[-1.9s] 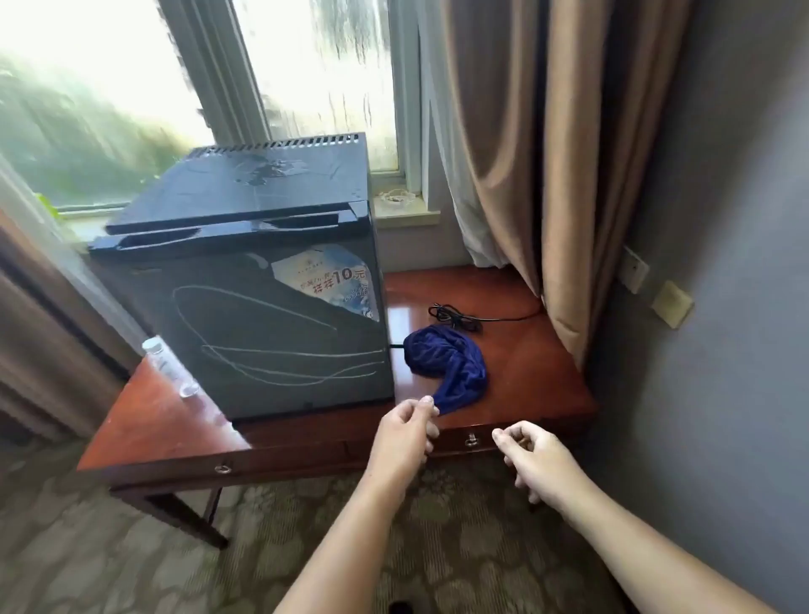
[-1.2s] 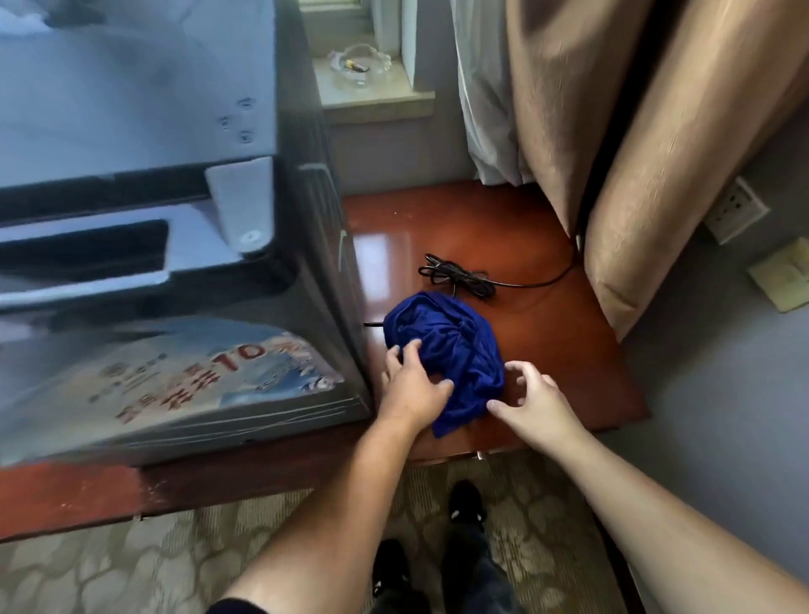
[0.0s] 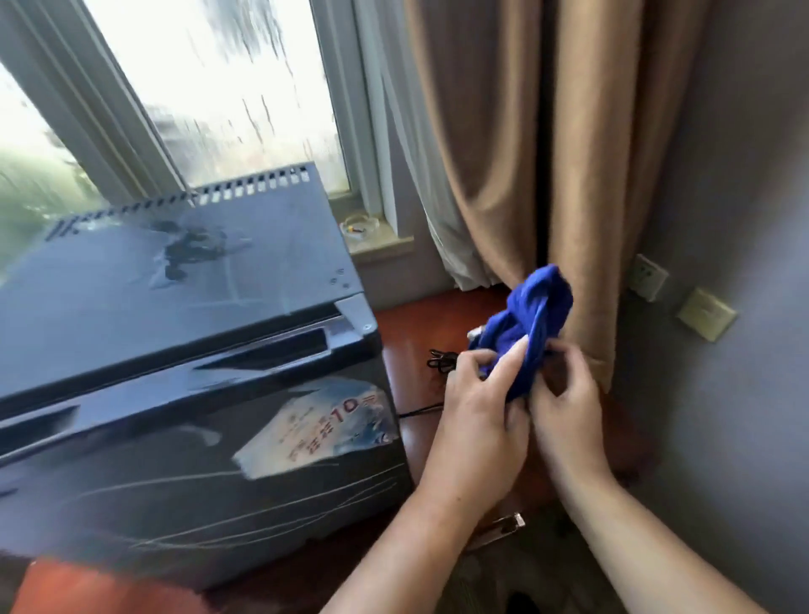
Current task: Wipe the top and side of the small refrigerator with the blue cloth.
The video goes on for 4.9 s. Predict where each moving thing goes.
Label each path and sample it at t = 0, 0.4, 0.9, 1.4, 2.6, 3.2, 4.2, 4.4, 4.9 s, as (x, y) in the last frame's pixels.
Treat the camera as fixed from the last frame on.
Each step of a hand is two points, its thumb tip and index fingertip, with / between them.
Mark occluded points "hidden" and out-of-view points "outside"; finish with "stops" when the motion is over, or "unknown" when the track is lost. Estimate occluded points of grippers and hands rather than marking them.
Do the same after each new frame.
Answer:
blue cloth: (531, 323) (295, 86) (229, 282) (246, 229) (275, 175) (265, 281) (9, 334) (24, 314) (85, 226)
left hand: (510, 412)/(530, 333) (298, 339)/(272, 182) (243, 342)/(189, 217) (287, 238)/(255, 191) (283, 185)/(279, 153) (268, 312)/(274, 248) outside/(5, 305) outside/(13, 289) (48, 233)/(69, 217)
right hand: (523, 367)/(531, 345) (321, 258)/(263, 191) (235, 324)/(212, 233) (287, 245)/(264, 197) (286, 202)/(289, 165) (279, 319)/(286, 257) outside/(21, 302) outside/(32, 286) (64, 241)/(89, 217)

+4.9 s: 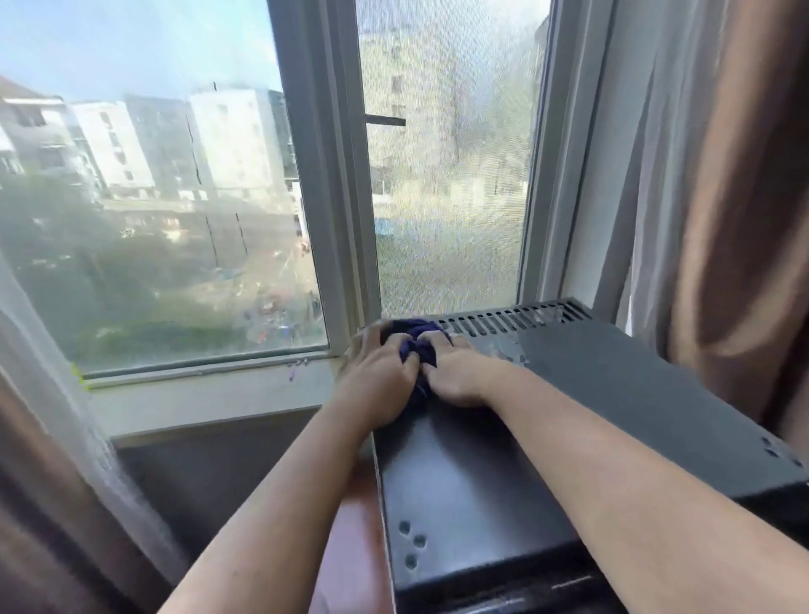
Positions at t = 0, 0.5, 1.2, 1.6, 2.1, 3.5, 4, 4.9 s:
blue cloth: (417, 344) (414, 330) (583, 459) (574, 400) (502, 323) (586, 320) (652, 365) (506, 571)
left hand: (413, 352)/(411, 336) (413, 336)/(411, 326) (572, 488)/(575, 434) (564, 404)/(560, 368) (492, 315)/(484, 302) (592, 318)/(569, 293) (658, 363)/(635, 327) (509, 583)/(484, 493)
right hand: (421, 360)/(421, 336) (420, 341)/(418, 324) (619, 500)/(565, 445) (591, 412)/(555, 375) (514, 317)/(504, 322) (595, 314)/(576, 300) (671, 360)/(642, 335) (538, 587)/(507, 552)

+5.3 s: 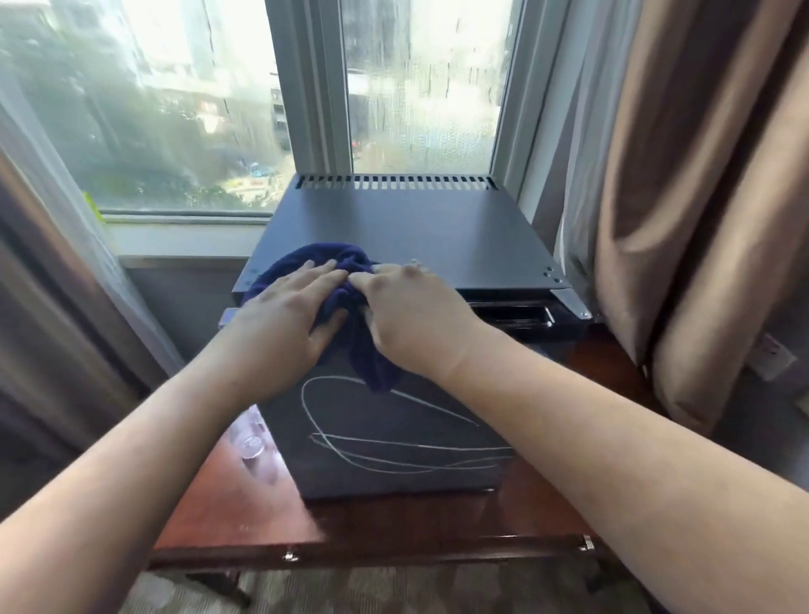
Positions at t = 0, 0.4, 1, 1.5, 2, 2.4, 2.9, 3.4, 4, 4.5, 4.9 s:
blue cloth: (344, 297) (541, 299) (427, 298) (289, 260) (274, 248) (256, 302) (332, 350) (431, 421) (438, 445) (391, 402) (330, 435)
left hand: (350, 308)/(355, 263) (540, 301)/(533, 254) (411, 301)/(416, 256) (275, 251)/(293, 216) (260, 248)/(277, 214) (245, 317)/(258, 284) (310, 392)/(333, 360) (406, 475)/(441, 447) (418, 466)/(406, 434) (345, 426)/(331, 413) (289, 448)/(289, 452)
right hand: (378, 298)/(364, 286) (559, 299)/(538, 285) (439, 303)/(421, 282) (295, 246)/(290, 233) (283, 249)/(283, 235) (279, 328)/(277, 289) (358, 404)/(364, 373) (454, 448)/(454, 442) (466, 437)/(463, 433) (431, 402)/(435, 394) (351, 422)/(363, 423)

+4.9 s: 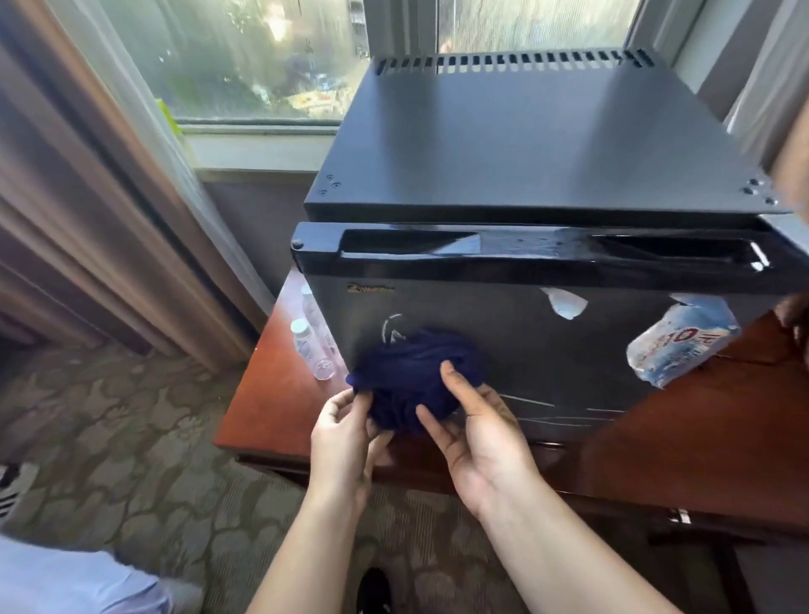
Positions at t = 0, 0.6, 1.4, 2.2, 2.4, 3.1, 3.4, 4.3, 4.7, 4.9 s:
blue cloth: (411, 376) (370, 367) (437, 436) (657, 427) (618, 424) (417, 408) (408, 381) (622, 428) (651, 406) (652, 404)
left hand: (366, 384)/(365, 386) (338, 367)/(329, 364) (407, 446)/(410, 435) (623, 433)/(620, 429) (574, 432)/(569, 425) (379, 396)/(395, 400) (370, 374)/(379, 372) (597, 452)/(585, 437) (618, 425)/(619, 421) (608, 421)/(611, 405)
right hand: (439, 368)/(450, 369) (392, 362)/(412, 370) (462, 435)/(477, 436) (699, 415)/(710, 416) (659, 407)/(665, 410) (439, 402)/(446, 400) (442, 377)/(446, 385) (644, 422)/(646, 405) (683, 399)/(677, 377) (683, 416)/(682, 394)

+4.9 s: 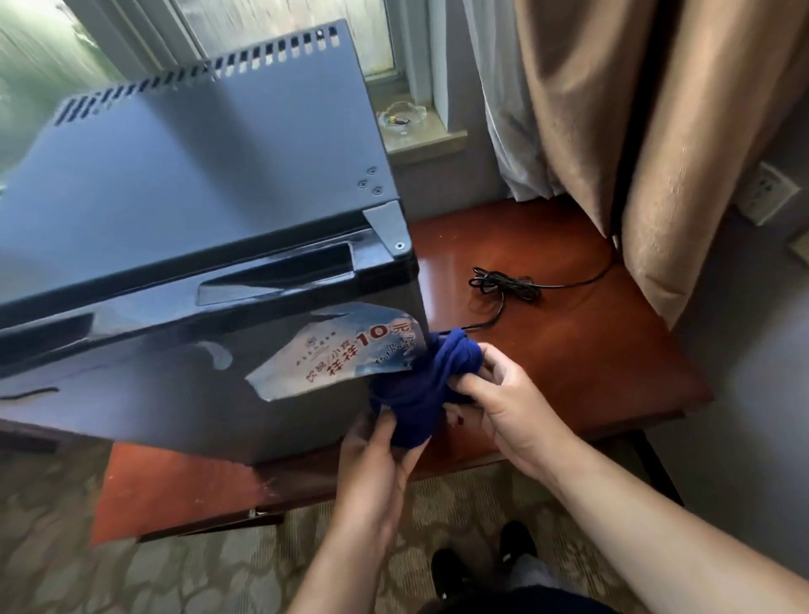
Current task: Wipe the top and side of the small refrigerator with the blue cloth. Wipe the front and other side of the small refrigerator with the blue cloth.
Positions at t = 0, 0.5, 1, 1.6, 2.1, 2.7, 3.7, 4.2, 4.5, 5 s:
blue cloth: (423, 382) (446, 443) (486, 428) (554, 367) (500, 215) (481, 212) (432, 179) (379, 88) (390, 92) (431, 221)
left hand: (391, 412)/(395, 393) (422, 455)/(418, 440) (479, 409)/(473, 392) (572, 383)/(522, 362) (613, 248)/(548, 260) (525, 249)/(451, 153) (425, 170)/(443, 161) (379, 30)/(385, 39) (424, 48)/(384, 69) (433, 233)/(433, 235)
right hand: (444, 388)/(442, 367) (466, 434)/(454, 410) (495, 402)/(473, 394) (554, 363)/(539, 344) (497, 225)/(480, 200) (454, 207)/(439, 219) (416, 189)/(405, 189) (373, 54)/(366, 82) (381, 89)/(378, 105) (431, 261)/(411, 257)

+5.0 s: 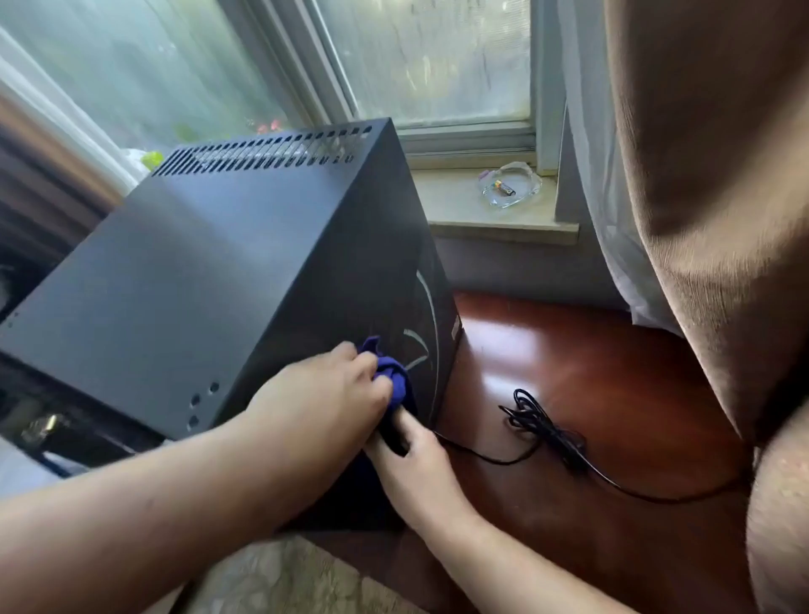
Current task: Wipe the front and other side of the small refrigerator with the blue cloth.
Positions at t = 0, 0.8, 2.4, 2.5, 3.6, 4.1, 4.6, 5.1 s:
blue cloth: (386, 384) (428, 302) (427, 302) (420, 255) hidden (462, 339) (451, 424) (425, 329)
left hand: (350, 419)/(361, 413) (405, 267)/(412, 260) (411, 325)/(410, 320) (397, 294)/(402, 277) unknown
right hand: (357, 434)/(359, 405) (428, 292)/(431, 261) (411, 335)/(404, 303) (402, 301)/(396, 265) unknown

